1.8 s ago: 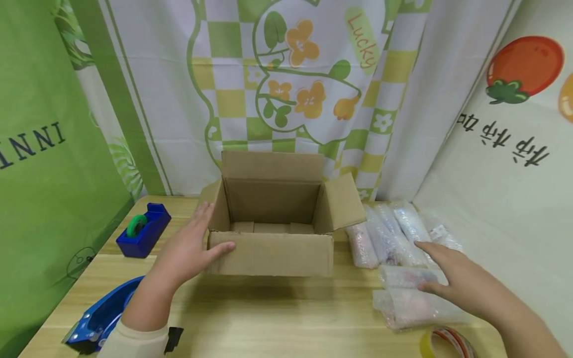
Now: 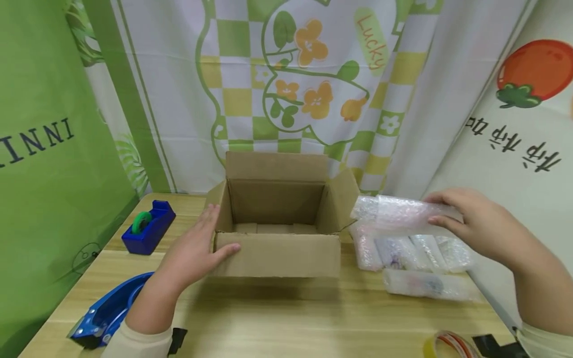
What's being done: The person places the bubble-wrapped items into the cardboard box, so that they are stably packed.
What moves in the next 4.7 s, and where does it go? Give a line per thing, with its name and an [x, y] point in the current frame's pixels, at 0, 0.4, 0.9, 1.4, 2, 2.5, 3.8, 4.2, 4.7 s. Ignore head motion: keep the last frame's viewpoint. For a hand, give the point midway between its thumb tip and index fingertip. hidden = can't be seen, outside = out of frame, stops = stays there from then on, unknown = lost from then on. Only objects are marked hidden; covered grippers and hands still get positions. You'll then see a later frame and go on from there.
wide pink bubble-wrapped item: [403, 214] [391, 181] [318, 160] [281, 180] [281, 226] stops
right hand: [427, 213] [417, 181] [342, 158] [301, 178] [299, 190] [333, 170] [423, 276] [427, 282] [433, 278]

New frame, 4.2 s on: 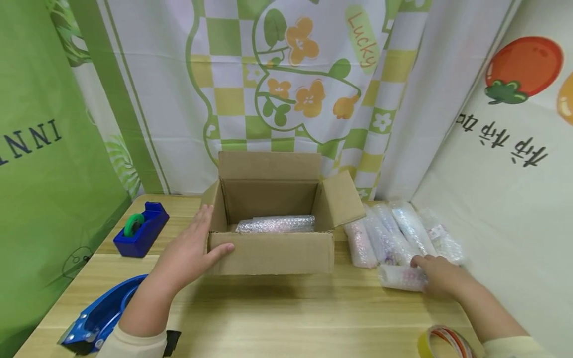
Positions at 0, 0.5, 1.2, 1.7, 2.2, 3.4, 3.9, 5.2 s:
short patterned bubble-wrapped roll: [414, 278] [416, 274] [408, 216] [379, 190] [320, 185] [265, 219] hidden hidden
right hand: [420, 278] [426, 274] [424, 219] [394, 195] [340, 186] [279, 218] [299, 200] [366, 239]

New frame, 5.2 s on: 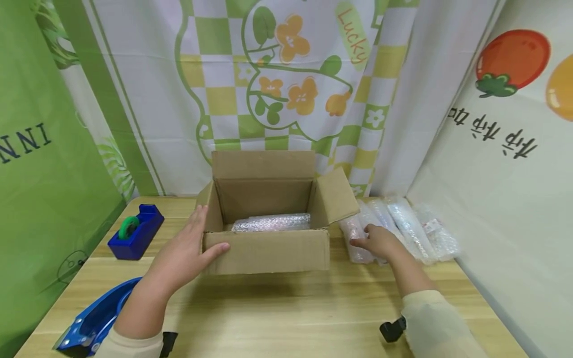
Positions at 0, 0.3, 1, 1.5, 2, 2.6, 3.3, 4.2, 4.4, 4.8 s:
long pink bubble-wrapped roll: [356, 240] [355, 239] [367, 214] [368, 173] [341, 154] [284, 189] [272, 217] hidden hidden hidden
right hand: [361, 235] [362, 241] [376, 217] [387, 184] [366, 167] [313, 191] [297, 210] [335, 181] [359, 173] [376, 190]

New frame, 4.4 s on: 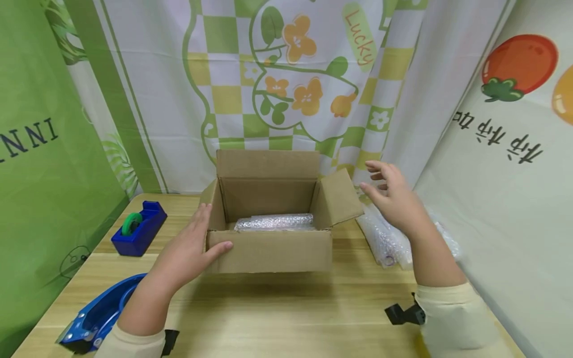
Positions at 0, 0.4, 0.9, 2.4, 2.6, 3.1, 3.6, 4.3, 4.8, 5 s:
long purple bubble-wrapped roll: [377, 237] [377, 237] [379, 235] [376, 203] [375, 186] [359, 155] [315, 152] [271, 193] [270, 214] [271, 216]
right hand: [364, 174] [380, 192] [380, 225] [389, 203] [392, 191] [381, 165] [344, 159] [301, 190] [298, 196] [308, 188]

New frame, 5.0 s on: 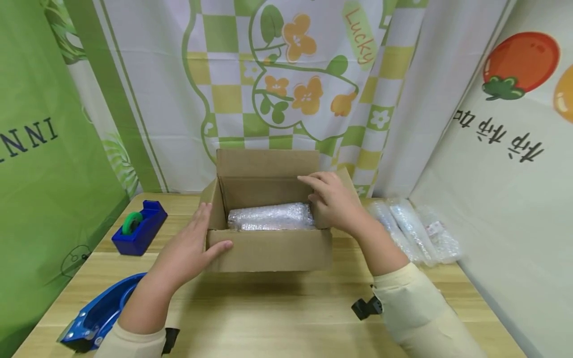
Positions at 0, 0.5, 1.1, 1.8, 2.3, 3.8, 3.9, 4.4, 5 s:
blue-printed bubble-wrapped roll: [394, 232] [394, 232] [394, 232] [391, 229] [390, 230] [354, 160] [346, 159] [303, 171] [267, 200]
right hand: [308, 187] [365, 169] [396, 213] [395, 234] [396, 237] [374, 177] [368, 177] [333, 184] [298, 204]

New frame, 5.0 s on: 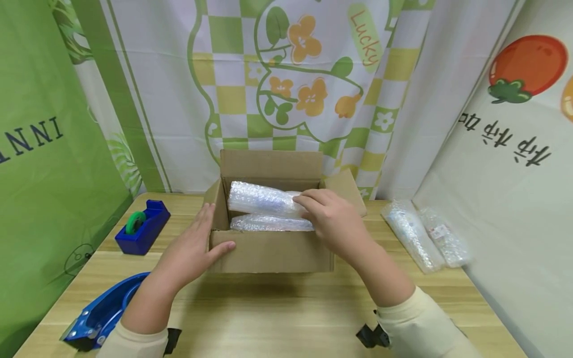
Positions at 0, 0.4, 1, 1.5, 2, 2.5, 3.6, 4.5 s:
blue-printed bubble-wrapped roll: [271, 201] [273, 220] [280, 225] stops
pale blue bubble-wrapped item: [415, 236] [415, 236] [415, 236] [415, 236] [412, 232] [414, 234] [417, 233] [391, 162]
right hand: [301, 206] [296, 213] [365, 172] [407, 197] [411, 232] [415, 238] [418, 233] [398, 176]

